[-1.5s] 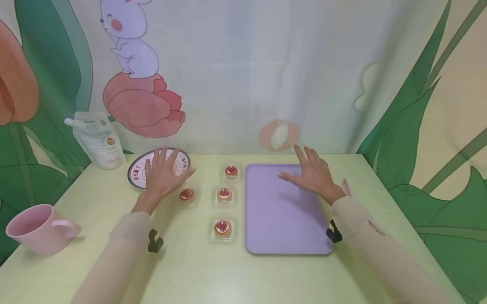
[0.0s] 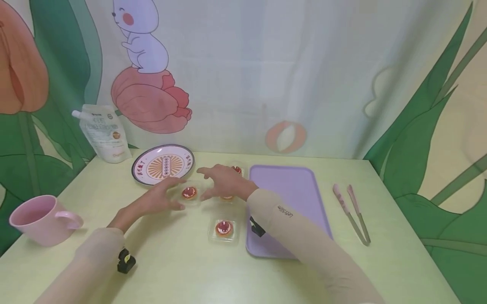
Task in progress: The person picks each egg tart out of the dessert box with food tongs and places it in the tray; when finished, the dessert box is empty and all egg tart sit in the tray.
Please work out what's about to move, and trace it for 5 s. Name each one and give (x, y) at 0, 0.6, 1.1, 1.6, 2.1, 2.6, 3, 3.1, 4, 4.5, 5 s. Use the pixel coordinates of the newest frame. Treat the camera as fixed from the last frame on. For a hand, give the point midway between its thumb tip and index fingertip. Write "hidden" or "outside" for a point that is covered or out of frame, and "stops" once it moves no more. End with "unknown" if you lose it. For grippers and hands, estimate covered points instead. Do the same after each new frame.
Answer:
clear plastic dessert box lid: (189, 193) (189, 193) (189, 193) (188, 194) (189, 193) (189, 193) (188, 193) (188, 192) (186, 185) (185, 171) (185, 169)
left hand: (190, 190) (189, 190) (189, 191) (189, 190) (190, 190) (191, 188) (191, 188) (191, 188) (184, 183) (183, 166) (184, 159)
right hand: (203, 183) (197, 188) (194, 189) (195, 188) (194, 190) (194, 189) (193, 188) (191, 188) (192, 181) (194, 168) (197, 165)

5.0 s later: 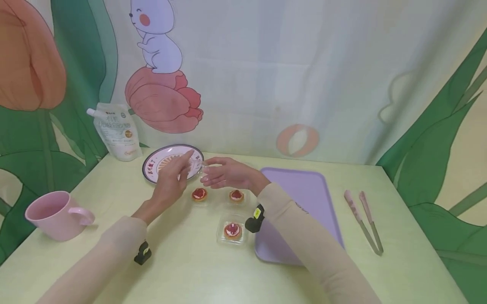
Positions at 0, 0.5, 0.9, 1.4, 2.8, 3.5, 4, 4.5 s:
clear plastic dessert box lid: (196, 169) (193, 166) (187, 166) (182, 174) (159, 194) (159, 200) stops
left hand: (195, 159) (190, 159) (185, 163) (181, 170) (158, 183) (159, 189) stops
right hand: (208, 166) (201, 163) (199, 164) (195, 173) (172, 187) (172, 195) (174, 198) (174, 193)

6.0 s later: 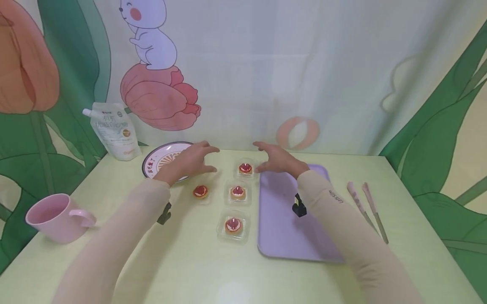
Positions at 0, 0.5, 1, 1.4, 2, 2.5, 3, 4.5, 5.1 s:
clear plastic dessert box lid: (245, 168) (245, 168) (245, 168) (245, 168) (245, 168) (244, 168) (245, 167) (241, 162) (236, 141)
left hand: (220, 160) (239, 166) (241, 167) (242, 167) (242, 167) (242, 166) (242, 166) (237, 163) (233, 135)
right hand: (254, 157) (251, 164) (250, 166) (249, 167) (248, 167) (248, 166) (248, 166) (249, 160) (244, 141)

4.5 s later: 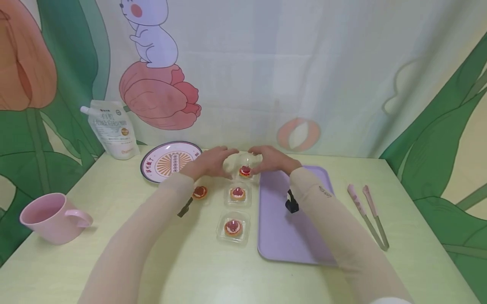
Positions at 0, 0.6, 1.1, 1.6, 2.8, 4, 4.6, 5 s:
clear plastic dessert box lid: (241, 163) (236, 141) (235, 141) (232, 142) (220, 155) (214, 164) (216, 166) (217, 167)
left hand: (237, 164) (234, 136) (232, 133) (227, 135) (214, 148) (207, 159) (210, 160) (210, 162)
right hand: (249, 161) (244, 142) (243, 139) (240, 138) (228, 153) (220, 164) stops

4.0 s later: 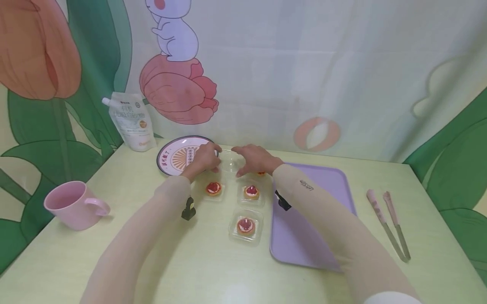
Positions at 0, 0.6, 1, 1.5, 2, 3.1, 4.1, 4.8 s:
left hand: (222, 155) (224, 157) (225, 159) (220, 157) (223, 156) (245, 189) (249, 189) (250, 189)
right hand: (235, 162) (235, 163) (236, 164) (239, 156) (248, 147) (258, 184) (254, 190) (254, 190)

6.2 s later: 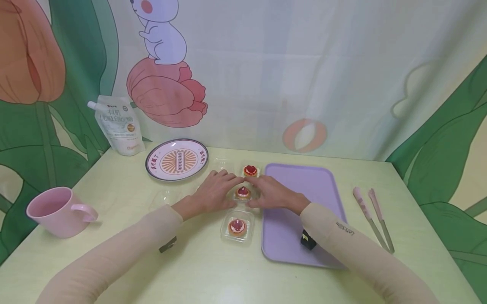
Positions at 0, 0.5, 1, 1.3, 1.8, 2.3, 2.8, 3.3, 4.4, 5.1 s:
clear plastic dessert box lid: (243, 193) (243, 192) (242, 192) (241, 192) (240, 190) (238, 172) (238, 169) (235, 168) (223, 166) (204, 190)
left hand: (242, 189) (242, 189) (242, 188) (241, 189) (237, 188) (232, 167) (237, 155) (235, 154) (216, 158) (199, 180)
right hand: (244, 189) (244, 188) (244, 188) (243, 188) (244, 186) (247, 168) (247, 161) (246, 158) (234, 162) (212, 189)

